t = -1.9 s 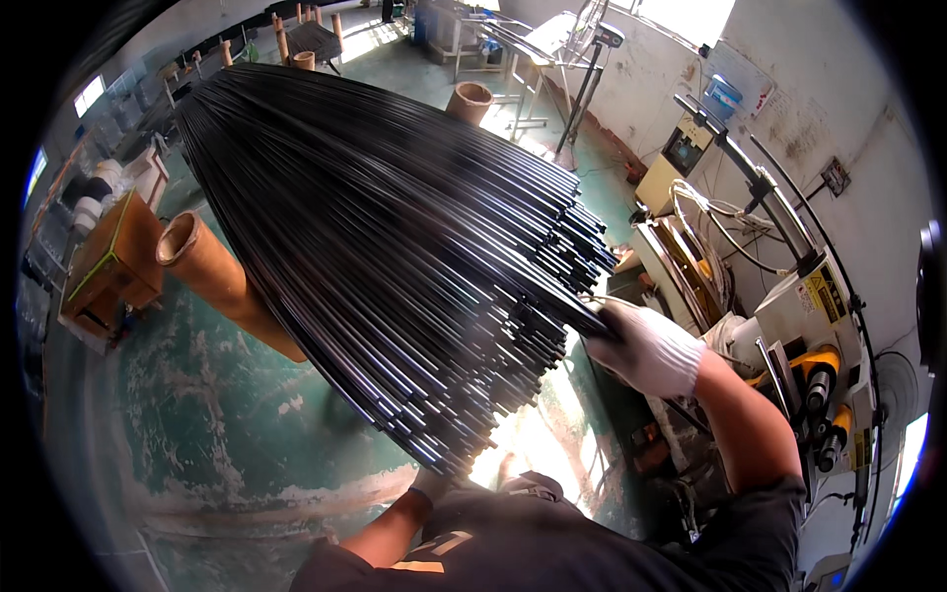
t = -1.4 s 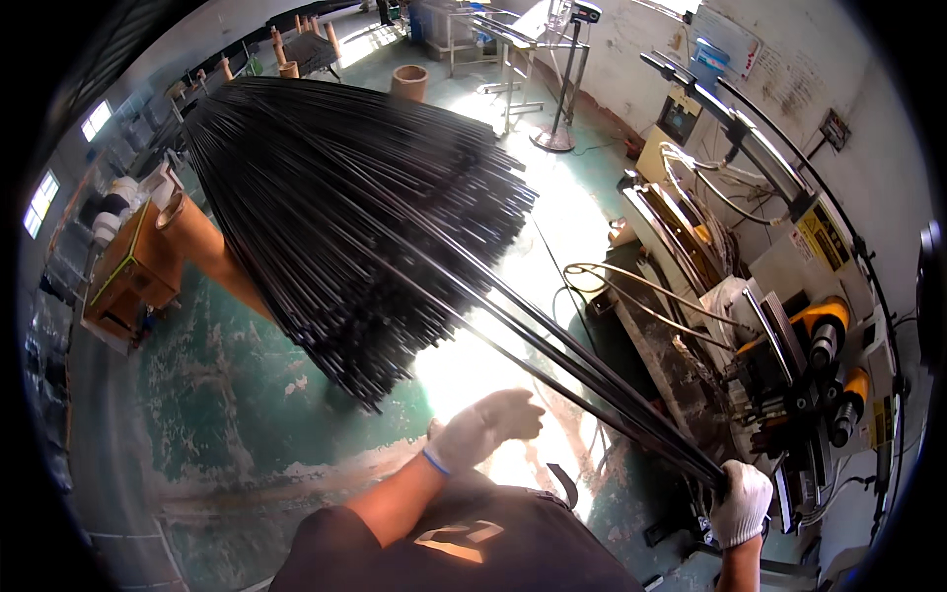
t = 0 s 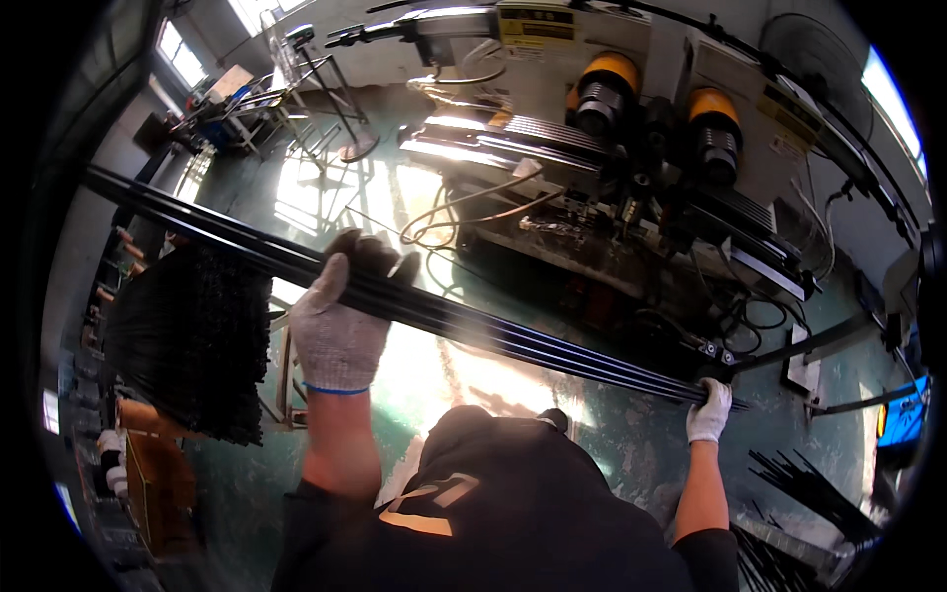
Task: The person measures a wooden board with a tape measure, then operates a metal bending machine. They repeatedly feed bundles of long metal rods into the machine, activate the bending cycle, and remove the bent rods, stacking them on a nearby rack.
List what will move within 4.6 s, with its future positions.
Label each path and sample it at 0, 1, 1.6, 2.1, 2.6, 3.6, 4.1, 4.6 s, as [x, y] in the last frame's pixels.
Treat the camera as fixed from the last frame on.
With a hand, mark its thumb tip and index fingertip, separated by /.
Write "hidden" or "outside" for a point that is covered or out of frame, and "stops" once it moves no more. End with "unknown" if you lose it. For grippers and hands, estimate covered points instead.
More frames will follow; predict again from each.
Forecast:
bundle of black metal rods: [422, 311] [564, 164] [625, 164] [638, 170] [568, 155] [453, 91] [414, 94] [390, 80]
left hand: [332, 258]/[354, 235] [339, 112]/[351, 113] [425, 113]/[431, 114] [437, 118]/[446, 119] [452, 122]/[467, 129] [354, 119]/[371, 119] [303, 127]/[314, 132] [311, 120]/[322, 121]
right hand: [701, 402]/[704, 382] [689, 214]/[679, 206] [681, 180]/[678, 178] [688, 196]/[679, 193] [674, 199]/[670, 209] [585, 295]/[575, 299] [571, 331]/[563, 340] [556, 292]/[547, 298]

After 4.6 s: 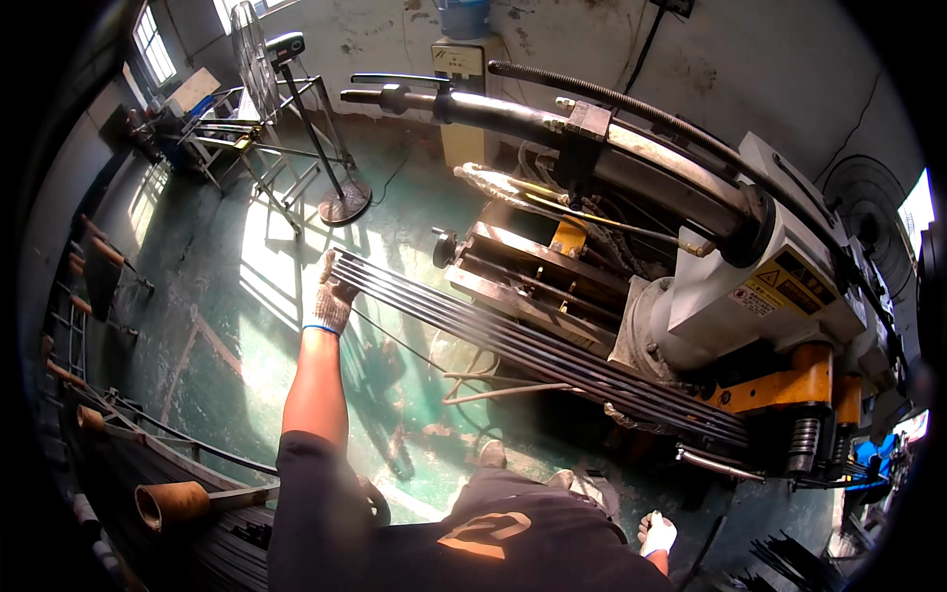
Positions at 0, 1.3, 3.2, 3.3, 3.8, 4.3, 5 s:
bundle of black metal rods: [621, 388] [715, 428] [725, 432] [725, 432] [725, 432] [725, 432] [795, 451]
left hand: [321, 255]/[339, 254] [323, 256]/[338, 244] [527, 418]/[538, 423] [521, 407]/[529, 408] [549, 416]/[556, 422] [547, 345]/[562, 341] [819, 281]/[792, 250]
right hand: [657, 511]/[650, 519] [639, 518]/[634, 524] [687, 479]/[683, 480] [679, 493]/[676, 494] [638, 560]/[632, 566] [730, 507]/[725, 505] [805, 431]/[794, 428]

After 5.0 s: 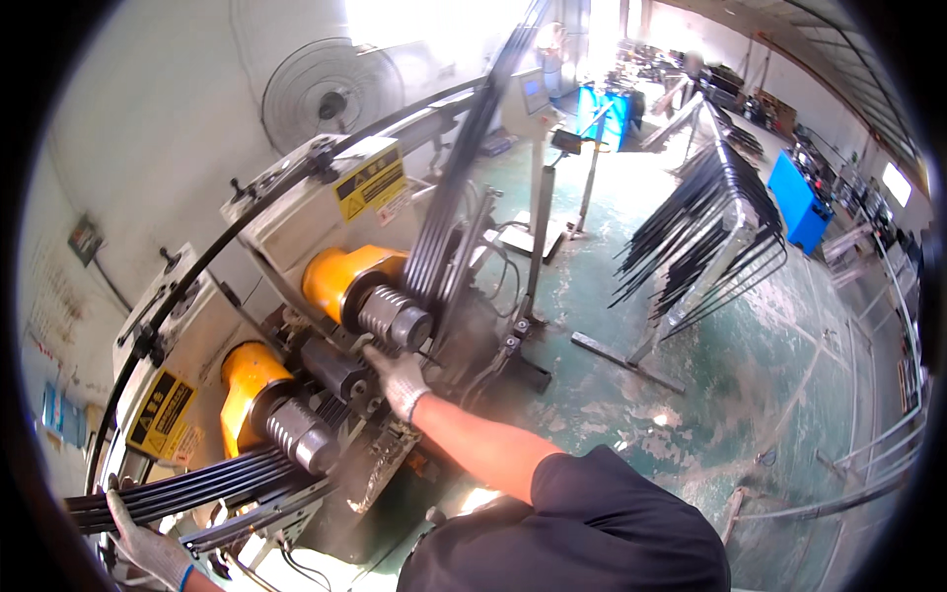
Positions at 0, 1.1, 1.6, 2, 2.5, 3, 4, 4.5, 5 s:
bundle of black metal rods: [355, 400] [369, 361] [374, 356] [377, 356] [370, 393] [355, 394] [399, 381] [721, 328] [771, 219]
left hand: [106, 495]/[109, 483] [124, 321]/[115, 300] [120, 315]/[121, 302] [123, 309]/[116, 293] [84, 311]/[89, 298] [90, 344]/[85, 332] [71, 433]/[64, 405] [436, 555]/[416, 532] [655, 410]/[648, 400]
right hand: [367, 351]/[377, 350] [359, 350]/[364, 341] [359, 349]/[365, 338] [358, 348]/[365, 350] [370, 360]/[371, 352] [370, 365]/[367, 362] [380, 375]/[375, 372] [660, 332]/[659, 332] [752, 224]/[753, 219]

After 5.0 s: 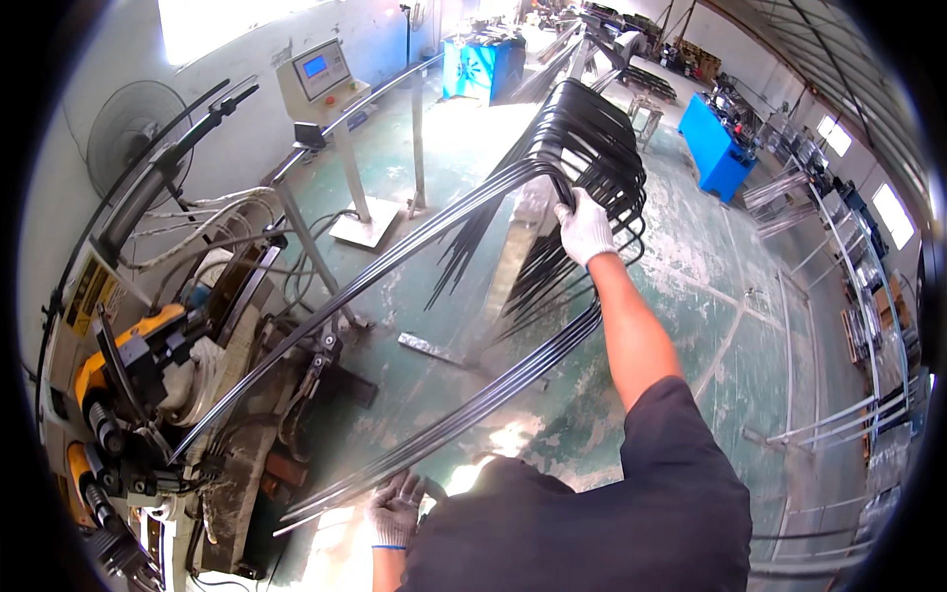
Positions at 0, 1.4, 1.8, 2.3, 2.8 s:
bundle of black metal rods: [570, 207] [593, 175] hidden hidden hidden
single bent black metal rod: hidden [530, 186] [401, 519] outside hidden
left hand: [386, 489]/[389, 471] outside outside outside outside
right hand: [562, 207]/[568, 198] [530, 204]/[520, 184] [418, 522]/[405, 511] outside unknown

